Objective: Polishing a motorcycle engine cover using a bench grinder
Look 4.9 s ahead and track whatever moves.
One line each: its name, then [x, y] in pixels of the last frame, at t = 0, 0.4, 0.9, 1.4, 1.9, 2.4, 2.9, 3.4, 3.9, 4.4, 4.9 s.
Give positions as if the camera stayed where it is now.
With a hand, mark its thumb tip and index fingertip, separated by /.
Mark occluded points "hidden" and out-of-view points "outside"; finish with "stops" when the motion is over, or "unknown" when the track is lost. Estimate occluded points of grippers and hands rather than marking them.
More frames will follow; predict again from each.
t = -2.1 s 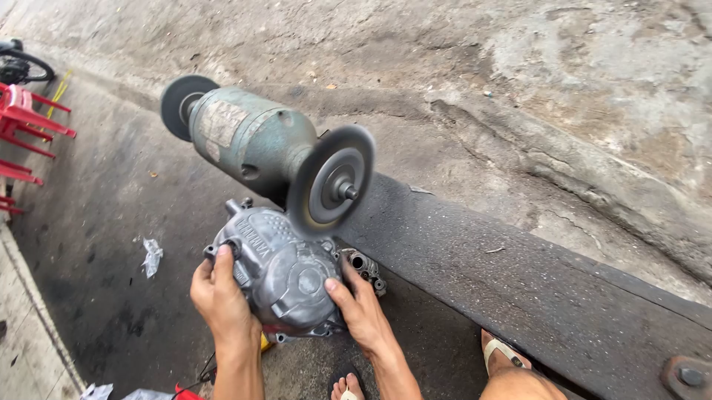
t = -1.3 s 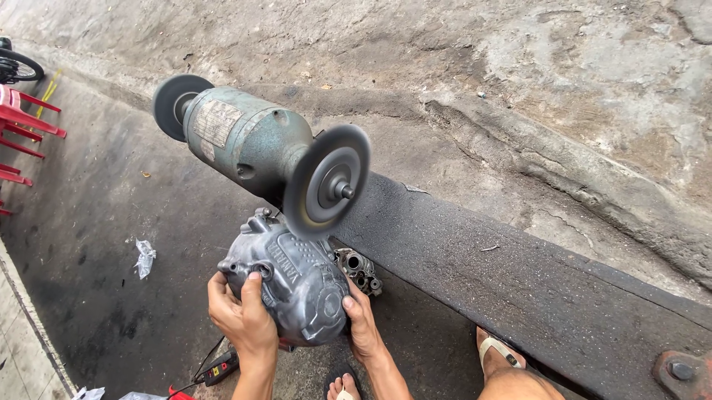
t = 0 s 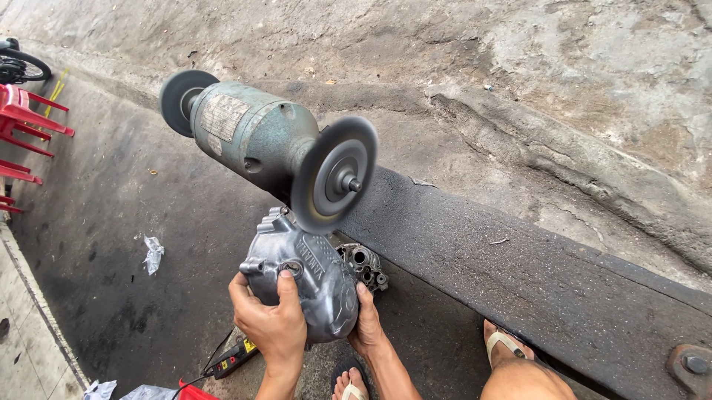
silver Yamaha engine cover: [300, 274] [300, 277] [302, 278] [302, 282] [295, 277] [281, 264] [284, 255] [286, 255] [280, 260] [298, 260] [288, 260]
left hand: [284, 275]/[257, 272] [280, 278]/[253, 276] [282, 278]/[253, 278] [278, 288]/[254, 282] [272, 279]/[246, 276] [250, 264]/[227, 259] [250, 241]/[229, 242] [244, 238]/[235, 237] [233, 249]/[229, 243] [249, 232]/[255, 239] [235, 239]/[237, 239]
right hand: [359, 285]/[329, 275] [358, 285]/[329, 283] [361, 285]/[330, 279] [361, 287]/[333, 285] [356, 280]/[347, 299] [344, 265]/[336, 288] [343, 254]/[321, 262] [342, 253]/[326, 259] [334, 271]/[341, 251] [342, 275]/[344, 260] [341, 268]/[327, 275]

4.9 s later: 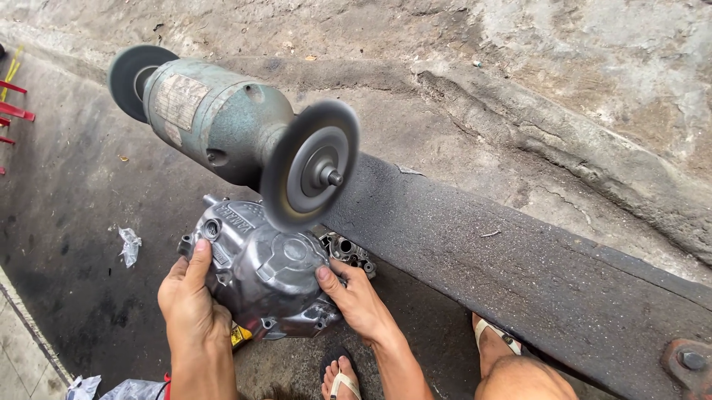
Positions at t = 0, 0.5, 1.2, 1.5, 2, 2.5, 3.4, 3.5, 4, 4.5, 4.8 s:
silver Yamaha engine cover: [263, 266] [262, 265] [258, 261] [259, 260] [253, 257] [260, 254] [266, 255] [265, 254] [248, 260] [244, 263] [241, 258]
left hand: [200, 245]/[203, 244] [207, 246]/[204, 242] [199, 243]/[198, 241] [205, 246]/[201, 241] [205, 229]/[194, 236] [214, 223]/[201, 231] [223, 225]/[212, 229] [223, 225]/[213, 227] [201, 246]/[196, 233] [179, 250]/[184, 246] [171, 246]/[180, 244]
right hand: [321, 274]/[308, 277] [323, 279]/[307, 271] [319, 276]/[304, 266] [323, 276]/[305, 264] [319, 265]/[300, 263] [323, 260]/[302, 274] [327, 246]/[306, 270] [329, 248]/[306, 272] [320, 279]/[296, 274] [292, 312]/[293, 263] [285, 299]/[300, 252]

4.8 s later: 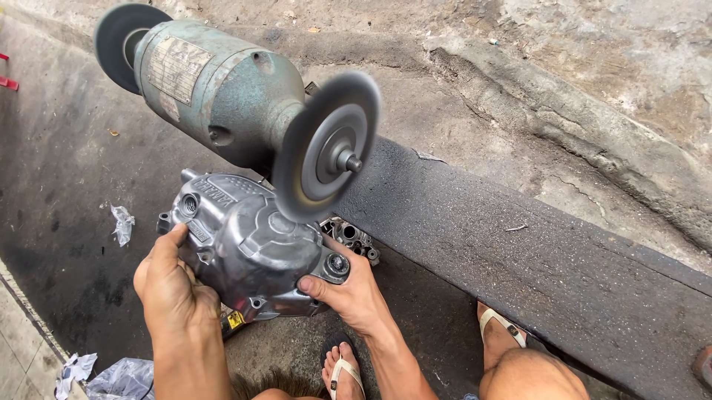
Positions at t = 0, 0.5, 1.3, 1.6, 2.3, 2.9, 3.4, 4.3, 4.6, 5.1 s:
silver Yamaha engine cover: [250, 244] [249, 239] [209, 257] [225, 249] [236, 251] [248, 245] [253, 244] [254, 246] stops
left hand: [174, 231]/[183, 229] [176, 226]/[183, 230] [146, 297]/[133, 279] [151, 274]/[156, 267] [161, 272]/[164, 265] [178, 256]/[177, 255] [194, 250]/[190, 250] [194, 255]/[190, 249] [202, 257]/[191, 244] [199, 266]/[190, 251]
right hand: [300, 290]/[311, 239] [292, 279]/[308, 231] [313, 269]/[295, 227] [307, 262]/[304, 227] [314, 271]/[312, 234] [321, 266]/[317, 234] [328, 267]/[321, 249] [329, 273]/[319, 249] [332, 279]/[322, 250] [333, 284]/[321, 250]

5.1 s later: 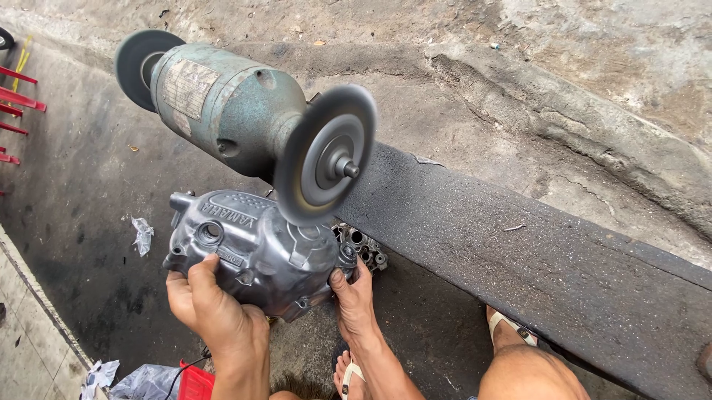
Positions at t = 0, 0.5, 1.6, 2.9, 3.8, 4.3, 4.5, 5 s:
silver Yamaha engine cover: [258, 250] [255, 248] [259, 241] [229, 302] [265, 253] [270, 244] stops
left hand: [207, 263]/[198, 250] [202, 254]/[193, 246] [201, 242]/[196, 232] [129, 307]/[140, 275] [218, 220]/[183, 217] [221, 208]/[196, 216] [233, 206]/[203, 209] [225, 208]/[203, 207]
right hand: [332, 280]/[324, 249] [326, 272]/[321, 247] [322, 266]/[323, 241] [295, 343]/[311, 289] [294, 324]/[334, 253] [291, 300]/[329, 243] [294, 303]/[335, 246] [286, 302]/[333, 241]

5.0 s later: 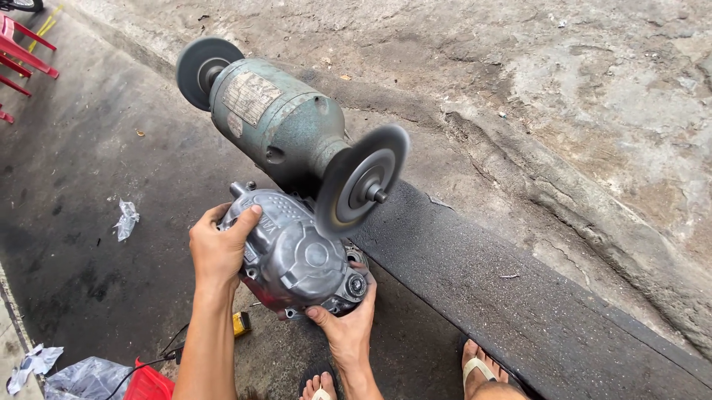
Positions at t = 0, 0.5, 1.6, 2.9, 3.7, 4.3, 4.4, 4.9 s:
silver Yamaha engine cover: [291, 251] [290, 248] [293, 257] [283, 259] [279, 290] [304, 273] [304, 272] [302, 267]
left hand: [258, 212]/[229, 206] [245, 205]/[232, 210] [257, 211]/[242, 196] [249, 220]/[224, 204] [245, 279]/[221, 251] [273, 231]/[265, 218] [274, 228]/[267, 215] [265, 224]/[258, 213]
right hand: [305, 313]/[350, 263] [299, 301]/[350, 252] [293, 323]/[356, 279] [295, 330]/[346, 274] [339, 337]/[336, 278] [341, 313]/[330, 284] [341, 315]/[331, 282] [345, 307]/[332, 276]

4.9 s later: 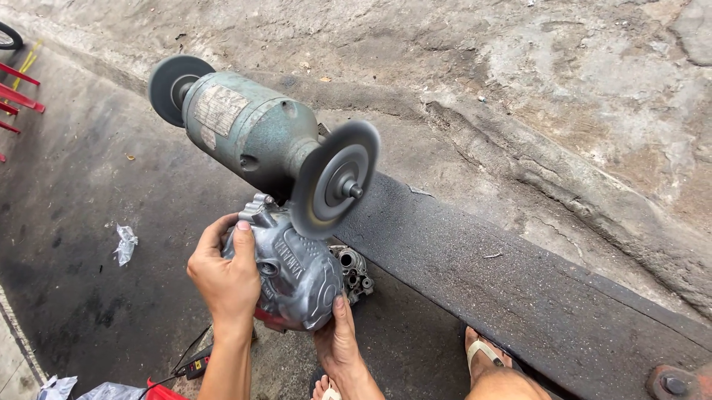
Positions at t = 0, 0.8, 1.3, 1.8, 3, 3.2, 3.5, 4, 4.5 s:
silver Yamaha engine cover: [288, 267] [284, 275] [278, 265] [280, 274] [297, 276] [298, 277] [299, 277] [293, 280] [276, 263]
left hand: [243, 227]/[237, 218] [242, 243]/[232, 237] [228, 232]/[218, 222] [227, 255]/[222, 240] [263, 246]/[254, 230] [265, 245]/[257, 229] [266, 244]/[258, 229] [253, 250]/[246, 231] [210, 238]/[212, 223]
right hand: [335, 302]/[324, 274] [341, 296]/[314, 284] [338, 283]/[314, 271] [332, 306]/[323, 266] [338, 306]/[312, 284] [339, 307]/[308, 286] [338, 308]/[310, 287] [335, 315]/[321, 282] [328, 304]/[331, 263]

